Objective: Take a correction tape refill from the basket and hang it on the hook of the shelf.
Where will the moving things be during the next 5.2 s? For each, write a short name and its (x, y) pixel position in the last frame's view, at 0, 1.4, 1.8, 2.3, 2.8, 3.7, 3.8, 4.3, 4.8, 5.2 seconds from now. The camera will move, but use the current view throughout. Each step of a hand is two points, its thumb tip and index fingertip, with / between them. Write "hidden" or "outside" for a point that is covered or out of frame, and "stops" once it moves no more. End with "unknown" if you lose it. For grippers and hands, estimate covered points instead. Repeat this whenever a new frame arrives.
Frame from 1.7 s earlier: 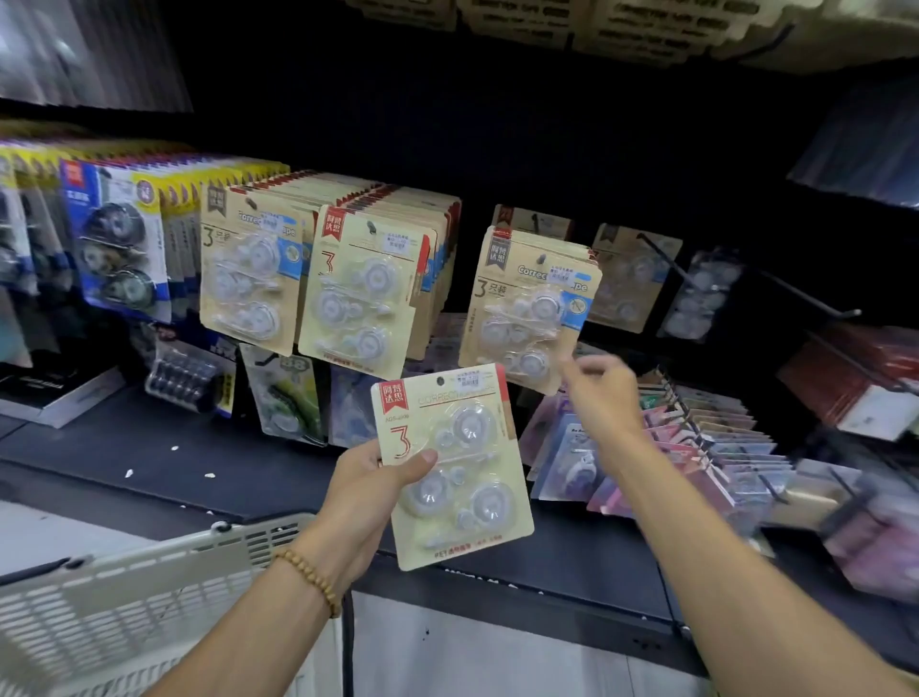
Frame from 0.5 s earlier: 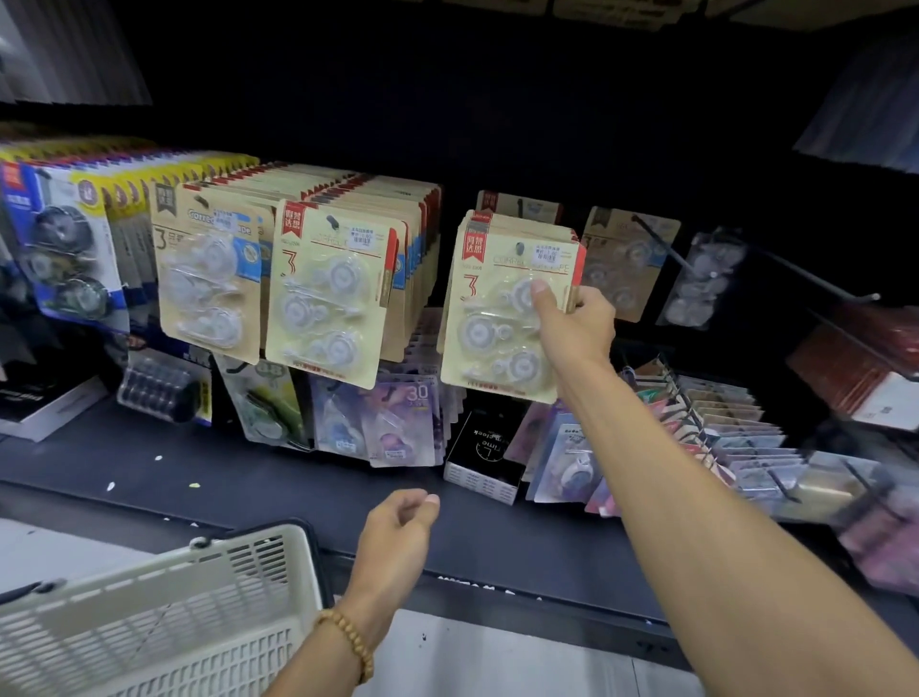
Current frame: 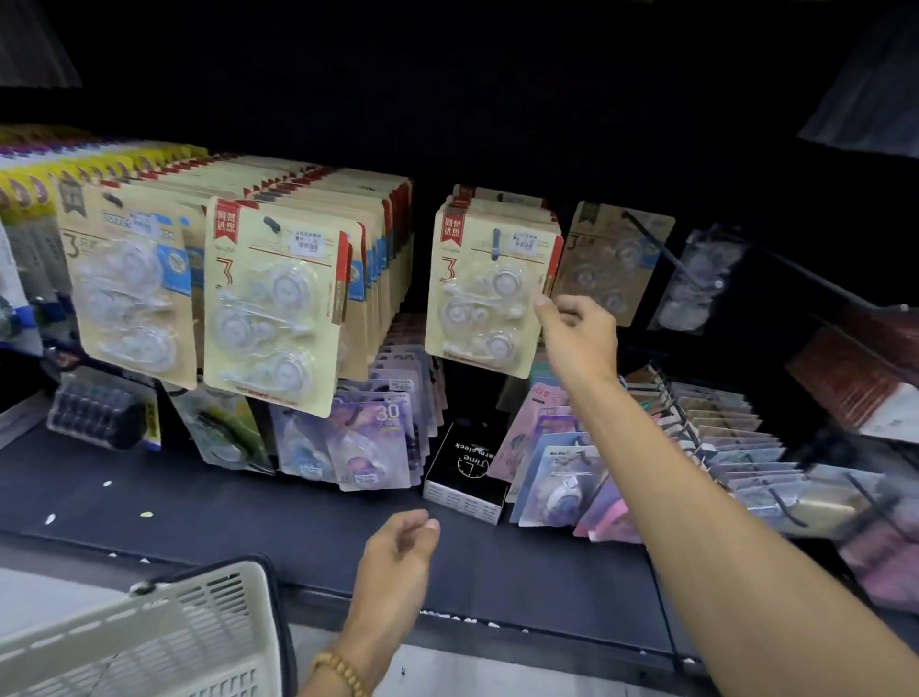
yellow correction tape pack with red label: hidden outside outside outside outside outside outside (879, 654) (697, 547) (543, 376)
yellow correction tape pack with red label: hidden outside outside outside outside outside outside outside (643, 657) (449, 564)
brown correction tape pack with blue label: hidden outside outside outside outside outside outside (745, 672) hidden hidden
left hand: (433, 524)/(437, 518) outside outside outside outside outside/(793, 696) outside (806, 644)/(822, 646) (586, 557)/(593, 551) (424, 516)/(404, 489)
right hand: (540, 293)/(545, 299) outside outside outside outside outside outside (909, 646)/(864, 614) (729, 529)/(694, 505) (562, 357)/(571, 330)

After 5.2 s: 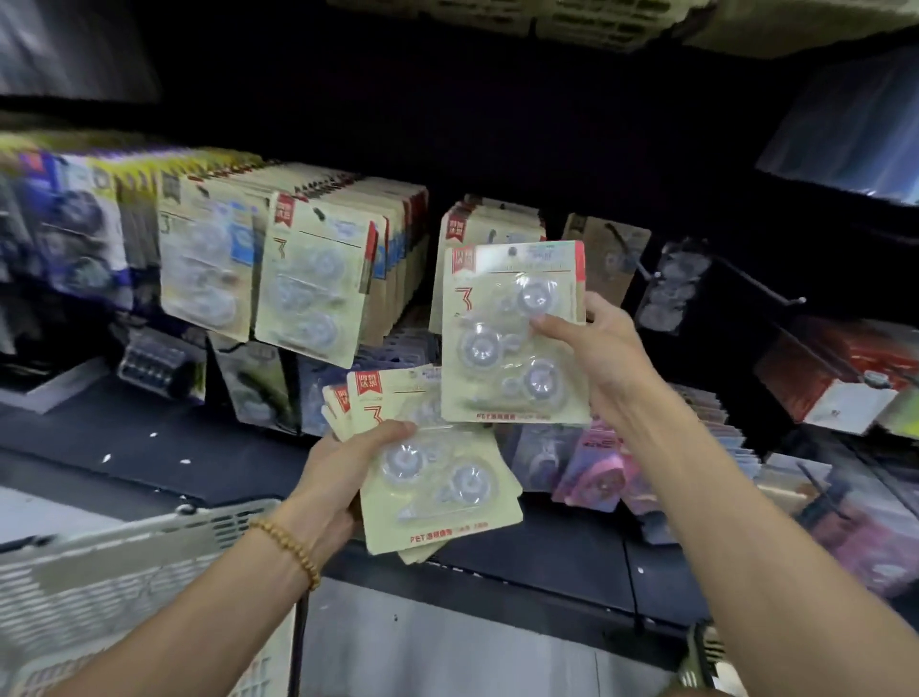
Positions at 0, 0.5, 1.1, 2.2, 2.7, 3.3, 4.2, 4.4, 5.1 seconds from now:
yellow correction tape pack with red label: (514, 333) (492, 312) (491, 305) (472, 220) hidden hidden hidden hidden hidden
yellow correction tape pack with red label: (434, 463) (399, 469) (386, 468) (475, 312) (487, 309) (473, 288) hidden hidden hidden
yellow correction tape pack with red label: hidden hidden hidden (407, 456) (389, 469) (415, 430) (485, 299) (480, 288) (480, 275)
yellow correction tape pack with red label: hidden hidden hidden hidden hidden (348, 459) (382, 448) (389, 445) (456, 397)
left hand: (418, 434)/(405, 421) (388, 447)/(371, 435) (375, 446)/(364, 433) (374, 412)/(370, 410) (361, 420)/(356, 421) (381, 402)/(373, 398) (378, 407)/(357, 390) (375, 408)/(369, 391) (406, 395)/(400, 380)
right hand: (528, 318)/(537, 300) (510, 286)/(513, 281) (506, 302)/(531, 313) (492, 280)/(522, 266) (501, 295)/(522, 297) (417, 401)/(447, 388) (506, 286)/(523, 302) (497, 287)/(519, 308) (464, 379)/(498, 355)

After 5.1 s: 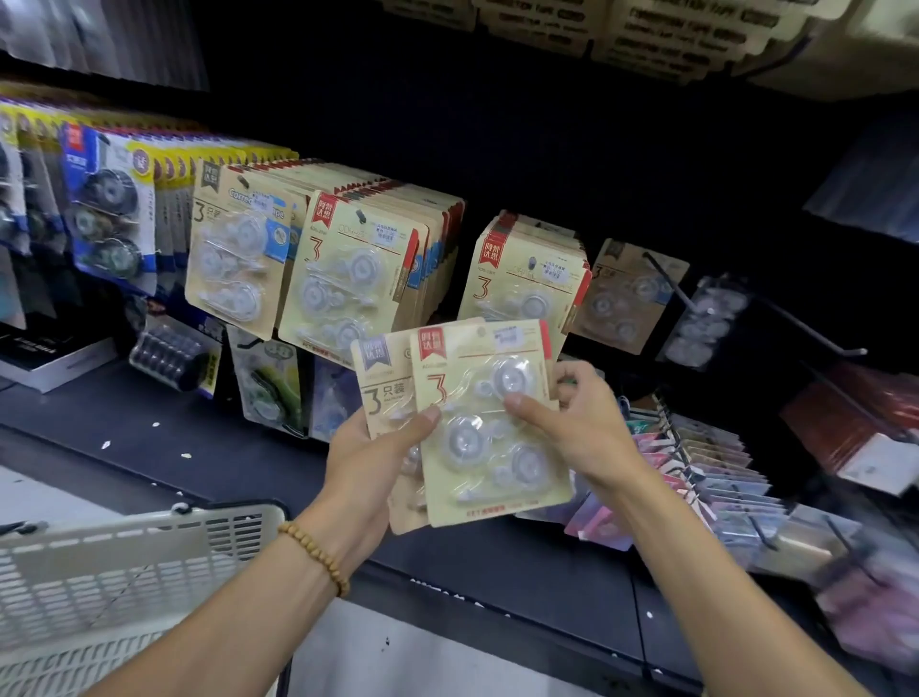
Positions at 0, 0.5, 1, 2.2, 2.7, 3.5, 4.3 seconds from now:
yellow correction tape pack with red label: (491, 421) (527, 339) (529, 332) (542, 236) hidden hidden hidden
brown correction tape pack with blue label: (392, 431) (406, 426) (386, 424) (521, 337) (521, 308) (524, 297) (524, 297)
left hand: (438, 414)/(432, 397) (399, 410)/(392, 395) (378, 407)/(368, 389) (441, 436)/(437, 431) (437, 440)/(437, 437) (688, 643)/(680, 637) outside
right hand: (500, 402)/(535, 380) (544, 309)/(575, 300) (546, 311)/(569, 310) (555, 291)/(564, 289) (544, 294)/(553, 305) (878, 678)/(866, 672) outside

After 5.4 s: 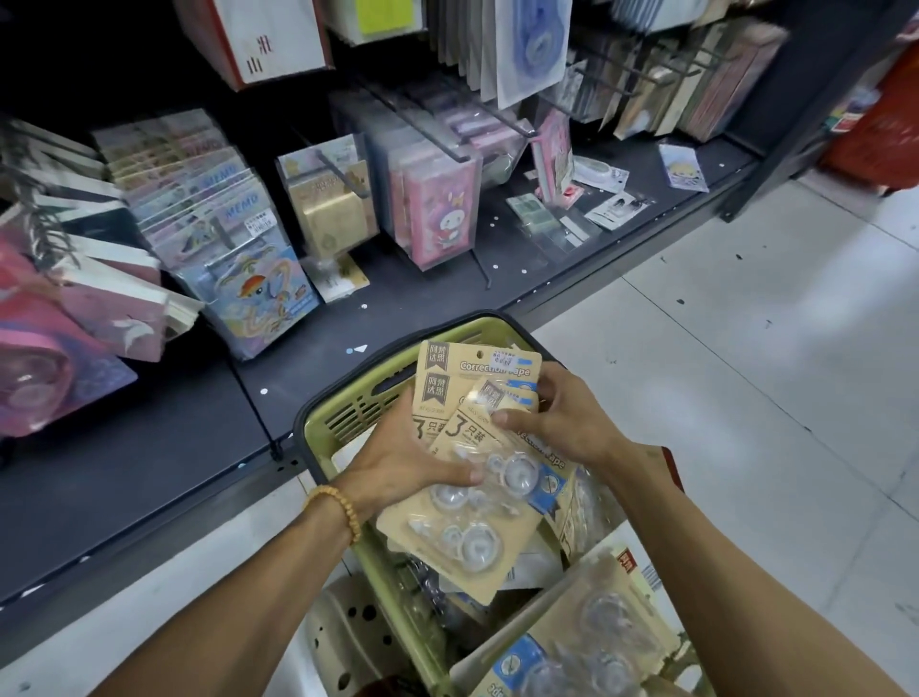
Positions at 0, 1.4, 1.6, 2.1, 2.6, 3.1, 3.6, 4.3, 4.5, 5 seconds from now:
yellow correction tape pack with red label: hidden (381, 262) (158, 342) hidden hidden hidden hidden hidden hidden hidden
brown correction tape pack with blue label: (477, 500) (46, 511) outside hidden hidden hidden hidden hidden hidden hidden
left hand: (480, 486)/(453, 401) (56, 443)/(24, 401) outside unknown
right hand: (491, 419)/(502, 381) (532, 217)/(500, 216) (325, 225)/(297, 232) outside unknown

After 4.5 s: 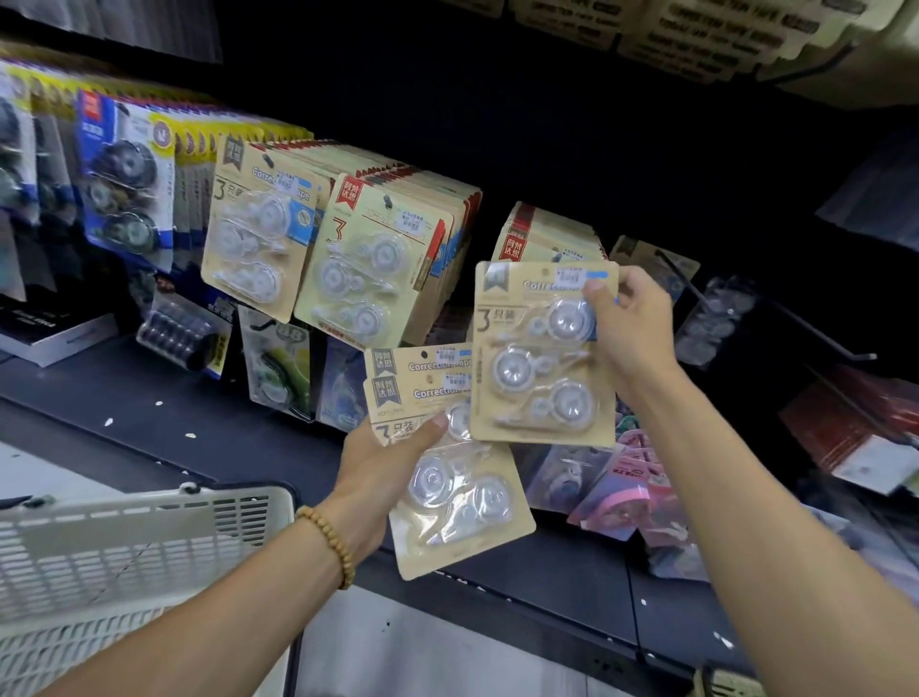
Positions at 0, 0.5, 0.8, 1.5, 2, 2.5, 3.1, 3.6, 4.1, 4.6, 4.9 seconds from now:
brown correction tape pack with blue label: (546, 352) (543, 331) (525, 302) (543, 291) hidden hidden hidden hidden hidden hidden hidden
brown correction tape pack with blue label: (451, 471) (426, 472) (430, 483) (505, 439) (555, 331) (537, 310) (549, 291) (549, 291) hidden hidden hidden
brown correction tape pack with blue label: (424, 362) (407, 364) (416, 368) (417, 413) (411, 416) (432, 413) (517, 419) (560, 330) (546, 316) stops
left hand: (445, 417)/(433, 405) (425, 415)/(412, 401) (432, 428)/(422, 412) (457, 409)/(452, 394) (408, 406)/(401, 386) (424, 409)/(418, 390) (502, 418)/(501, 397) (449, 411)/(456, 411) (447, 434)/(453, 435) (532, 473)/(532, 471) (654, 565)/(653, 566)
right hand: (592, 279)/(587, 283) (608, 272)/(602, 283) (594, 294)/(602, 308) (521, 380)/(549, 359) (579, 282)/(617, 269) (568, 276)/(588, 290) (550, 377)/(547, 384) (578, 295)/(581, 291) (561, 298)/(567, 315) (626, 401)/(624, 406) (811, 597)/(803, 599)

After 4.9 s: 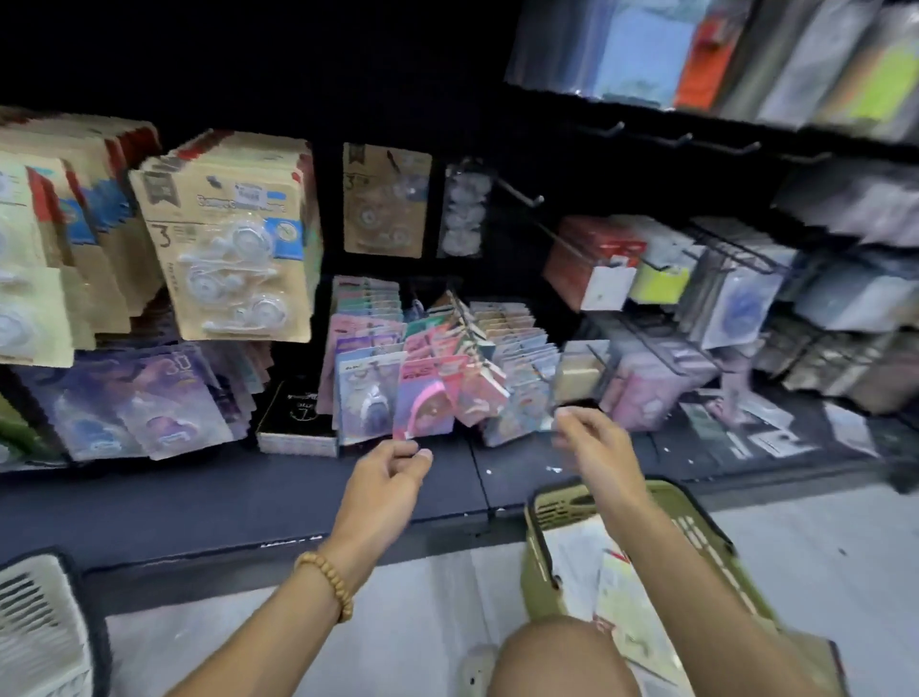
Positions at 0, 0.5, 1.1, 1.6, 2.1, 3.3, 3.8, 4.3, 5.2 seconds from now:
yellow correction tape pack with red label: (639, 611) (639, 611) (653, 629) (667, 588) (672, 498) (328, 387) (198, 253) (215, 269) (200, 240)
bunch of white-backed correction tape packs: (577, 558) (577, 558) (584, 571) (594, 538) (601, 516) (247, 459) (175, 434) (137, 469) (290, 389)
left hand: (427, 448)/(426, 449) (629, 565)/(614, 550) (597, 577)/(584, 541) (614, 545)/(600, 520) (644, 500)/(619, 489) (255, 418)/(245, 412) (131, 420)/(124, 408) (86, 457)/(91, 440) (261, 388)/(257, 376)
right hand: (556, 414)/(551, 419) (740, 586)/(736, 590) (660, 612)/(671, 597) (676, 569)/(694, 569) (702, 488)/(699, 498) (343, 356)/(350, 327) (229, 214)/(255, 207) (259, 235)/(289, 233) (305, 373)/(332, 343)

